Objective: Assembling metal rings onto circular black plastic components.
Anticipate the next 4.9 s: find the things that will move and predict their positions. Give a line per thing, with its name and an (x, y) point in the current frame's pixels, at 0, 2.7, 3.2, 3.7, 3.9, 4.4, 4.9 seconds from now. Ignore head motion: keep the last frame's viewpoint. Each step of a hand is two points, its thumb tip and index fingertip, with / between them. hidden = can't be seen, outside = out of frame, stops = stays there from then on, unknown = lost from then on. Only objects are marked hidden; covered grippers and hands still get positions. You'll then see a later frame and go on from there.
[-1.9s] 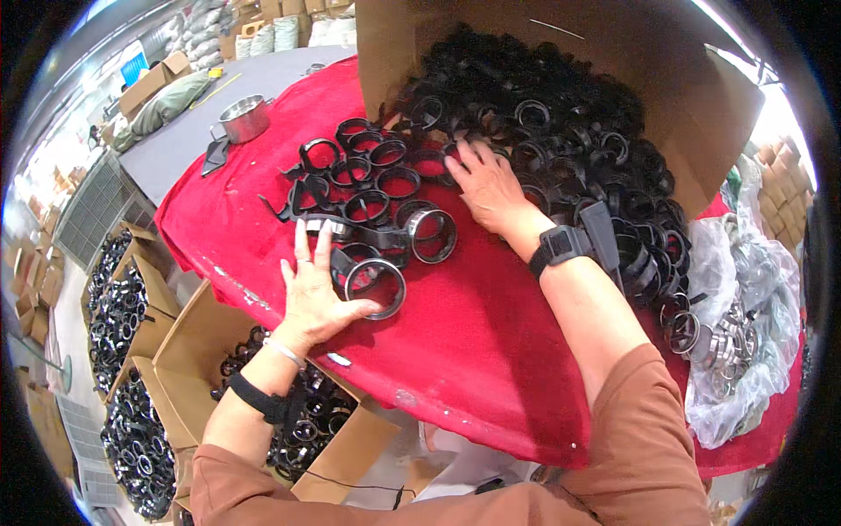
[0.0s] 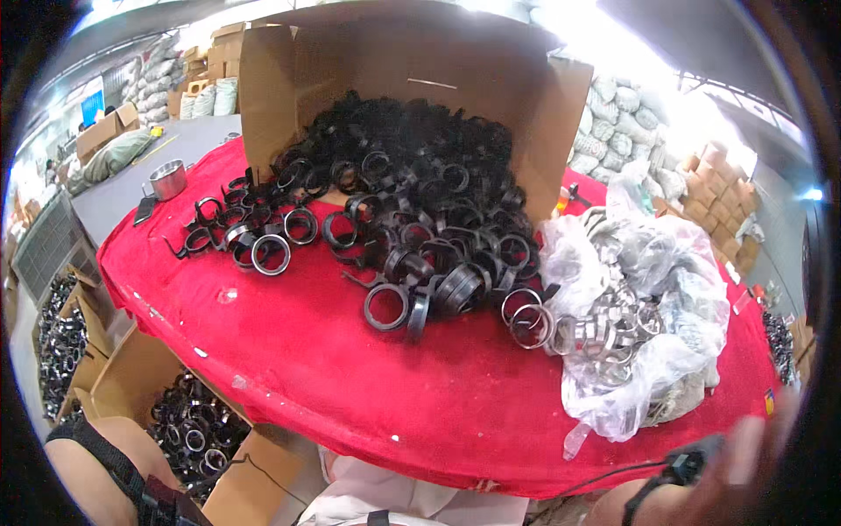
black plastic ring with handle: (385, 306) (385, 306) (385, 306) (385, 306) (385, 306) (399, 287) (402, 251)
black plastic ring with handle: (418, 313) (418, 313) (418, 313) (418, 313) (418, 313) (418, 313) (445, 323)

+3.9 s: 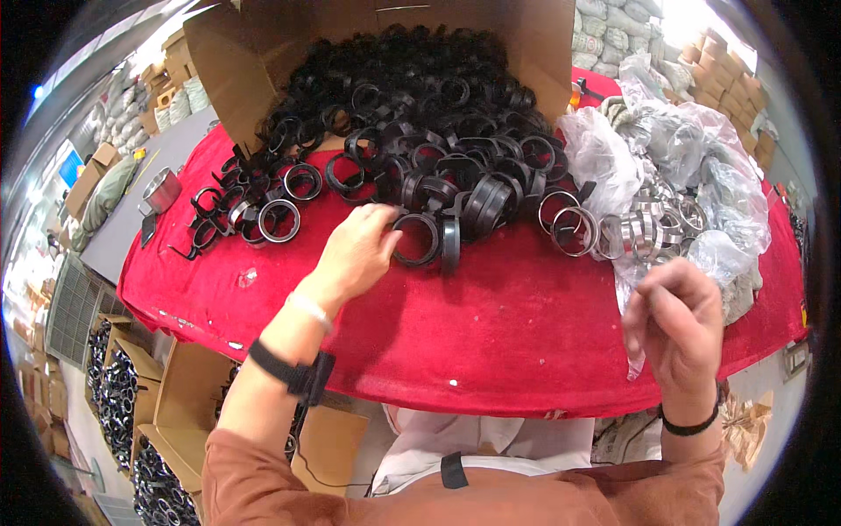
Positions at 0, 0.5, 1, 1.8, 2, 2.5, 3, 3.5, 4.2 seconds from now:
black plastic ring with handle: hidden (420, 189) (431, 198) (445, 258) stops
black plastic ring with handle: (415, 239) (419, 221) (411, 179) (399, 220) stops
black plastic ring with handle: (451, 243) (451, 243) (482, 249) (535, 259) (520, 250) (502, 248) stops
shiny metal ring: (573, 230) (572, 230) (577, 242) (566, 293) (567, 293) (549, 285) (555, 280) stops
shiny metal ring: hidden hidden (578, 242) (572, 291) (571, 291) (548, 285) (559, 281) (544, 300) (555, 297)
shiny metal ring: hidden hidden (587, 241) (581, 292) (580, 292) (594, 276) (574, 277) (600, 289) (600, 293)
left hand: (395, 235)/(395, 214) (387, 204)/(382, 192) (407, 181)/(414, 203) (550, 299)/(558, 299) (546, 294)/(554, 286) (535, 297)/(541, 299) (524, 276)/(528, 271) (519, 282)/(528, 278) (405, 296)/(402, 278)
right hand: (654, 291)/(638, 285) (594, 245)/(603, 238) (608, 248)/(600, 259) (591, 284)/(586, 288) (583, 291)/(581, 297) (604, 283)/(610, 286) (586, 278)/(577, 282) (622, 270)/(611, 279) (548, 346)/(556, 330)

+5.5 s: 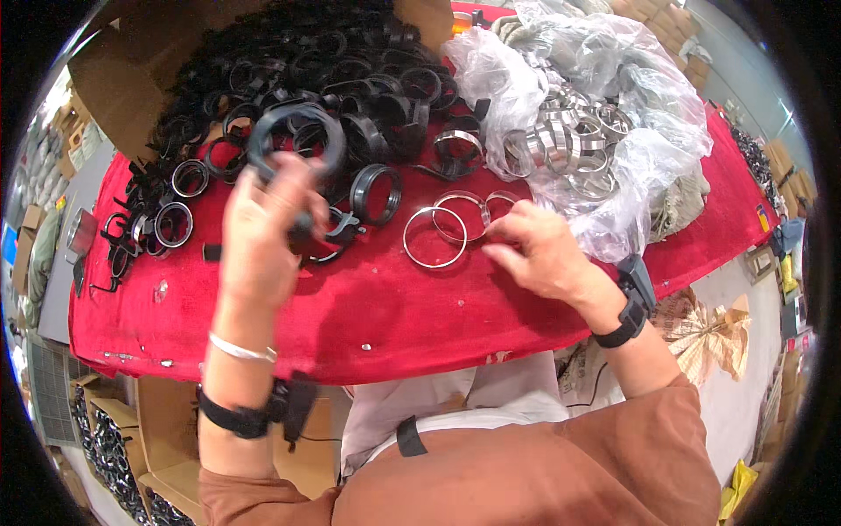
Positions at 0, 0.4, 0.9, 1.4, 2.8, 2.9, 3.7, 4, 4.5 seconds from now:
black plastic ring with handle: (296, 142) (363, 176) (378, 176) (409, 188) (296, 206) (231, 187) (234, 214) (236, 226) (236, 226)
black plastic ring with handle: (265, 196) (265, 196) (265, 196) (265, 196) (265, 196) (265, 196) (234, 235) (345, 228) (392, 257)
shiny metal ring: (460, 217) (465, 187) (443, 210) (478, 213) (288, 204) (221, 182) (234, 215) (241, 230) (241, 230)
shiny metal ring: (435, 238) (435, 238) (435, 238) (435, 238) (435, 238) (435, 238) (423, 244) (417, 262) (449, 259)
left hand: (294, 164)/(303, 161) (392, 195)/(378, 192) (407, 207)/(383, 192) (363, 194)/(409, 178) (295, 227)/(294, 226) (232, 198)/(224, 189) (262, 264)/(257, 238) (379, 265)/(367, 237) (352, 253)/(390, 233)
right hand: (493, 250)/(497, 234) (498, 200)/(492, 207) (477, 262)/(471, 170) (484, 251)/(491, 167) (430, 200)/(420, 234) (420, 212)/(415, 232) (438, 263)/(422, 216) (441, 282)/(415, 237) (461, 289)/(456, 210)

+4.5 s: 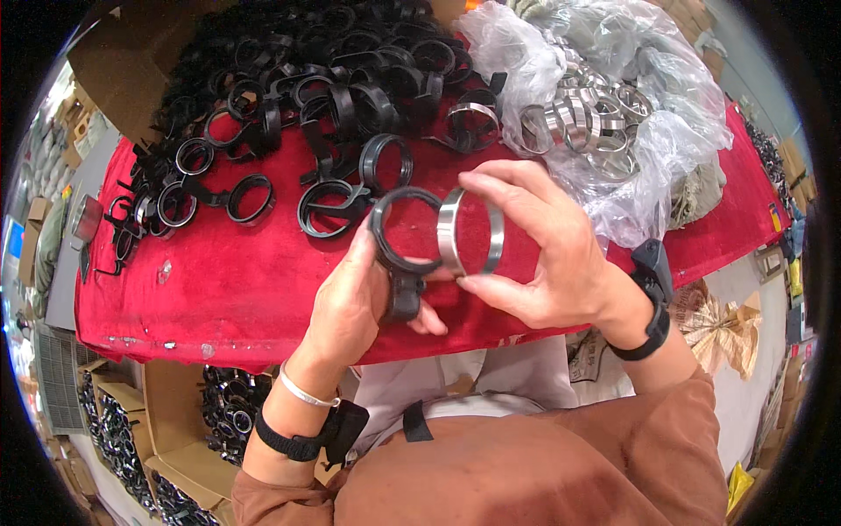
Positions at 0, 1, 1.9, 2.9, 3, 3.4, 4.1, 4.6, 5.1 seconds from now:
black plastic ring with handle: (407, 230) (429, 271) (422, 268) (217, 160) stops
black plastic ring with handle: (386, 163) (386, 163) (386, 163) (392, 184) (393, 200) (413, 202) (452, 183) (438, 179) (453, 189)
shiny metal ring: (469, 233) (431, 271) (423, 264) hidden hidden hidden hidden hidden hidden
shiny metal ring: (550, 204) (550, 204) (550, 204) (550, 204) (550, 204) (538, 200) (499, 252) (496, 240) (489, 251)
left hand: (365, 224)/(405, 206) (381, 260)/(404, 228) (427, 295)/(411, 223) (364, 217)/(353, 181) (384, 237)/(382, 222) (416, 248)/(410, 236) (466, 234)/(458, 217) (462, 229)/(445, 210) (465, 238)/(458, 223)
right hand: (480, 266)/(479, 180) (463, 309)/(441, 230) (454, 311)/(433, 237) (407, 241)/(405, 232) (430, 248)/(435, 210) (536, 231)/(555, 167) (513, 282)/(521, 216) (490, 280)/(520, 202) (509, 283)/(506, 221)

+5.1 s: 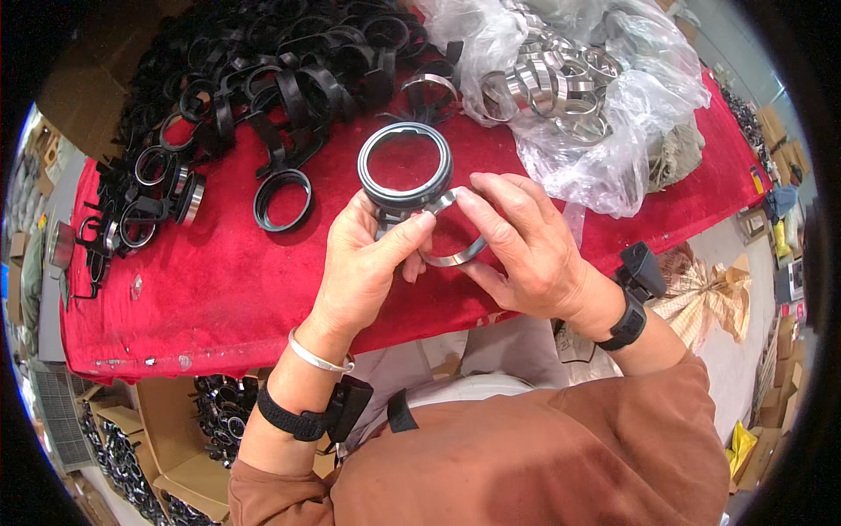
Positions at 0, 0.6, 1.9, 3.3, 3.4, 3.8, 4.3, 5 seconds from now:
black plastic ring with handle: (405, 164) (423, 191) hidden (226, 160) stops
black plastic ring with handle: (282, 200) (282, 200) (276, 194) (348, 145) (350, 146) (362, 168) (393, 198) (314, 215)
shiny metal ring: (452, 229) (452, 189) hidden (211, 162) stops
shiny metal ring: (430, 88) (430, 88) (430, 88) (423, 177) (421, 175) (432, 189) (386, 200) (309, 211)
left hand: (426, 216)/(418, 202) (402, 217)/(399, 168) (250, 221)/(236, 142) (366, 176)/(365, 158) (368, 178)/(371, 163) (342, 176)/(365, 163) (355, 206)/(365, 166) (289, 228)/(294, 198)
right hand: (481, 260)/(469, 194) (468, 239)/(467, 133) (308, 222)/(306, 199) (445, 163)/(442, 130) (436, 208)/(430, 117) (441, 224)/(445, 131) (419, 234)/(397, 144) (363, 183)/(379, 212)

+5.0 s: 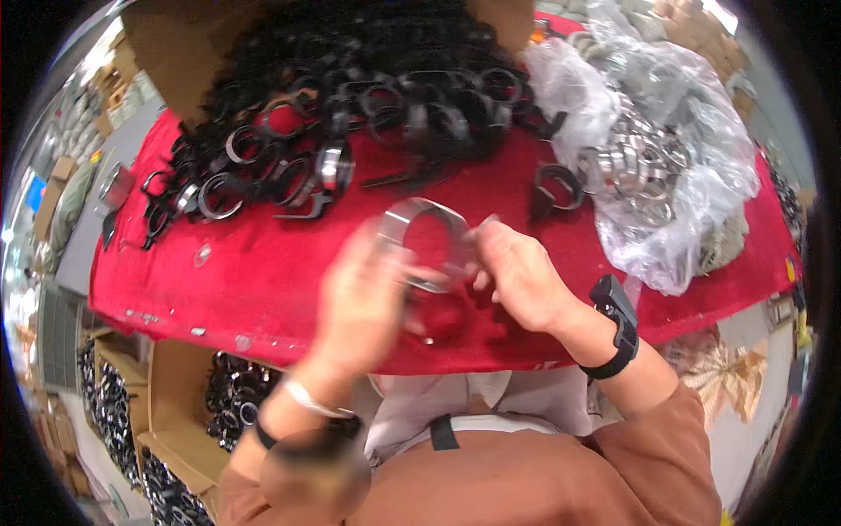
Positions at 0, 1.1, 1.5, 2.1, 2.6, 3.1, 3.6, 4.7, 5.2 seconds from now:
black plastic ring with handle: (557, 188) (460, 164) (462, 172) (437, 158) (429, 155) (429, 155) (455, 155) (431, 141) (414, 145)
shiny metal ring: hidden (579, 169) (516, 180) (512, 236) (532, 276) stops
bunch of shiny metal rings: (607, 171) (590, 163) (529, 176) (519, 179) (513, 183) (514, 175) (525, 207) (512, 212) (512, 212)
shiny metal ring: hidden hidden (565, 170) (588, 166) (585, 180) stops
shiny metal ring: hidden hidden hidden hidden hidden hidden (509, 217) (477, 195) (481, 186)
left hand: (403, 252)/(405, 224) (472, 195)/(470, 193) (483, 198)/(486, 188) (465, 200)/(457, 188) (469, 204)/(451, 187) (465, 197)/(452, 189) (489, 206)/(464, 180) (425, 198)/(437, 190) (422, 178)/(437, 161)
right hand: (478, 228)/(478, 255) (590, 172)/(604, 153) (542, 202)/(533, 196) (576, 182)/(584, 178) (514, 188)/(520, 183) (539, 189)/(534, 192) (547, 198)/(532, 206) (515, 202)/(510, 197) (520, 197)/(516, 179)

